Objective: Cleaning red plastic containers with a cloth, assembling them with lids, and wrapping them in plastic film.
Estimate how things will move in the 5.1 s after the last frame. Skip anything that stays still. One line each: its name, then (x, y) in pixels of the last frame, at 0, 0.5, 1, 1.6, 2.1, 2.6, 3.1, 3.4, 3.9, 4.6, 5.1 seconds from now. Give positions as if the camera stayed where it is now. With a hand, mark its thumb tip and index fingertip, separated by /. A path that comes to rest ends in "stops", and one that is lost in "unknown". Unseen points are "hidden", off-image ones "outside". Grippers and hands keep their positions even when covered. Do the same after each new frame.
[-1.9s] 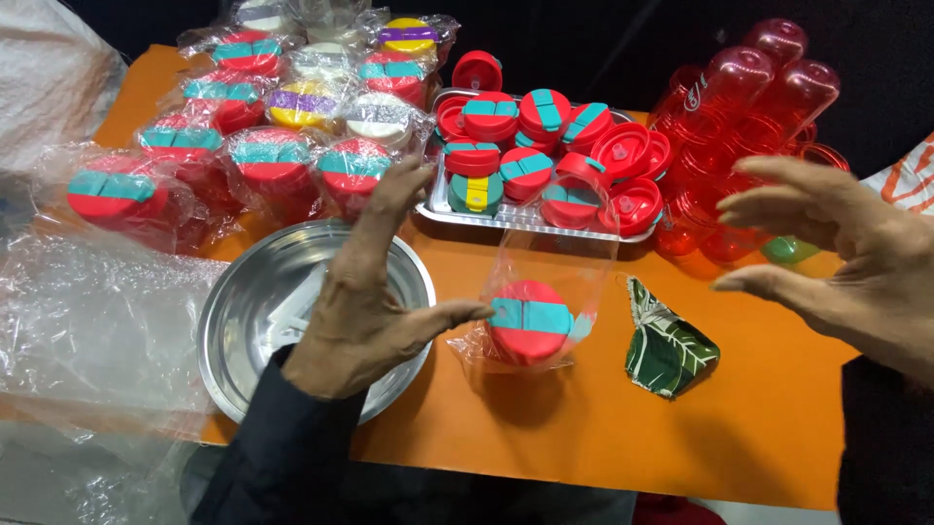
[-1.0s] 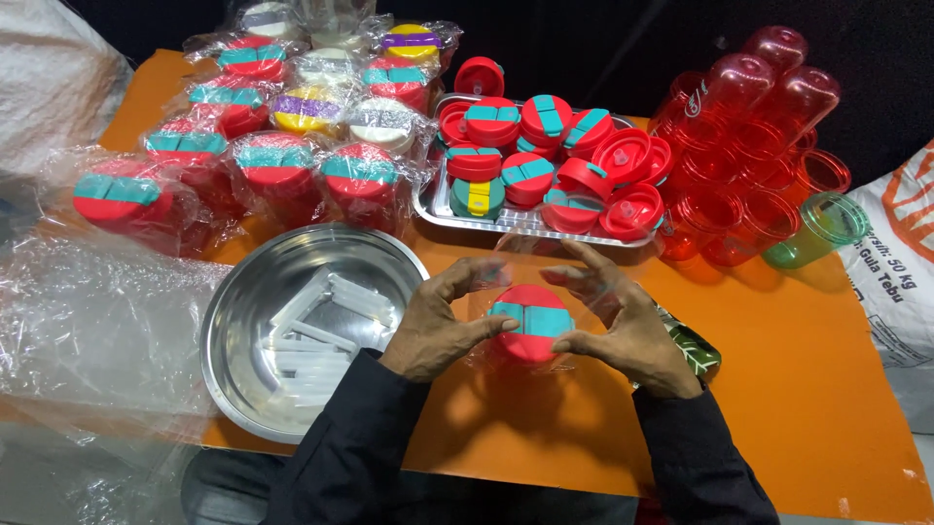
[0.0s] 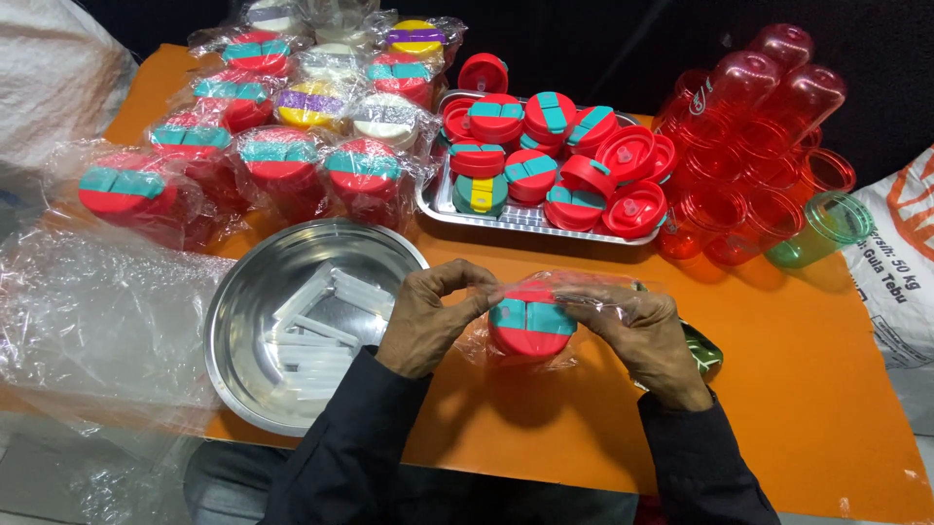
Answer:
left hand: (504, 295)/(501, 285) (477, 305)/(495, 293) (502, 322)/(487, 302) (494, 340)/(477, 279) (489, 337)/(468, 296) (483, 349)/(477, 304) (472, 341)/(477, 305) (474, 337)/(477, 302) (479, 340)/(480, 303) (485, 318)/(463, 268) (484, 288)/(492, 283)
right hand: (562, 316)/(561, 298) (577, 322)/(563, 309) (586, 330)/(567, 327) (663, 331)/(617, 282) (593, 360)/(625, 306) (580, 358)/(598, 323) (572, 356)/(586, 333) (665, 344)/(667, 313) (494, 374)/(516, 264) (495, 331)/(542, 262) (501, 369)/(561, 276)

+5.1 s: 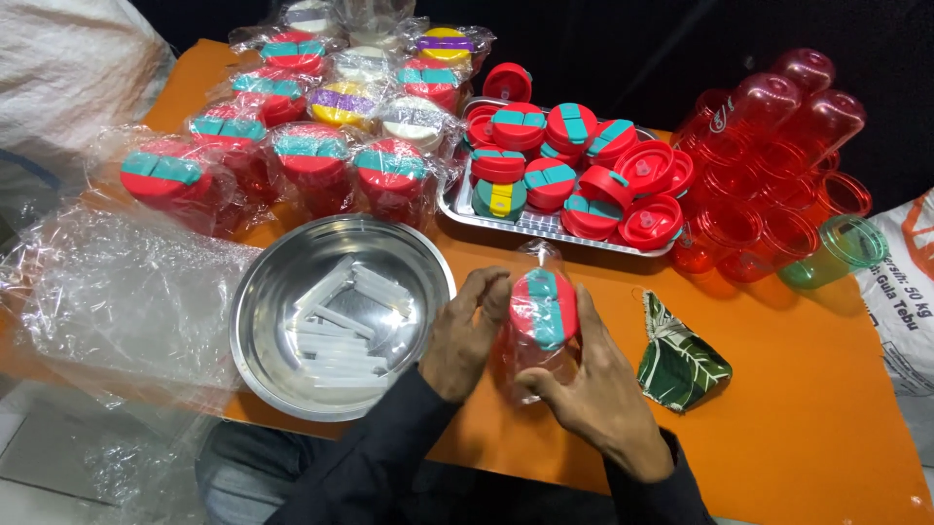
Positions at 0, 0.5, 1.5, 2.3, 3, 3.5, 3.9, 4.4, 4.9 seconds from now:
red container with red and teal lid in clear plastic wrap: (541, 318) (535, 331) (535, 331) (538, 336) (543, 241) (489, 71) (465, 8) outside outside
left hand: (507, 287)/(512, 285) (538, 235)/(548, 268) (486, 273)/(490, 248) (516, 373)/(534, 292) (535, 286)/(521, 176) (433, 98)/(417, 72) (433, 92)/(426, 57) (436, 106)/(424, 91) (438, 107)/(426, 92)
right hand: (517, 368)/(578, 282) (549, 398)/(613, 316) (537, 404)/(583, 257) (510, 364)/(568, 304) (512, 283)/(582, 202) (463, 96)/(522, 21) (443, 29)/outside (434, 7)/outside (435, 5)/outside

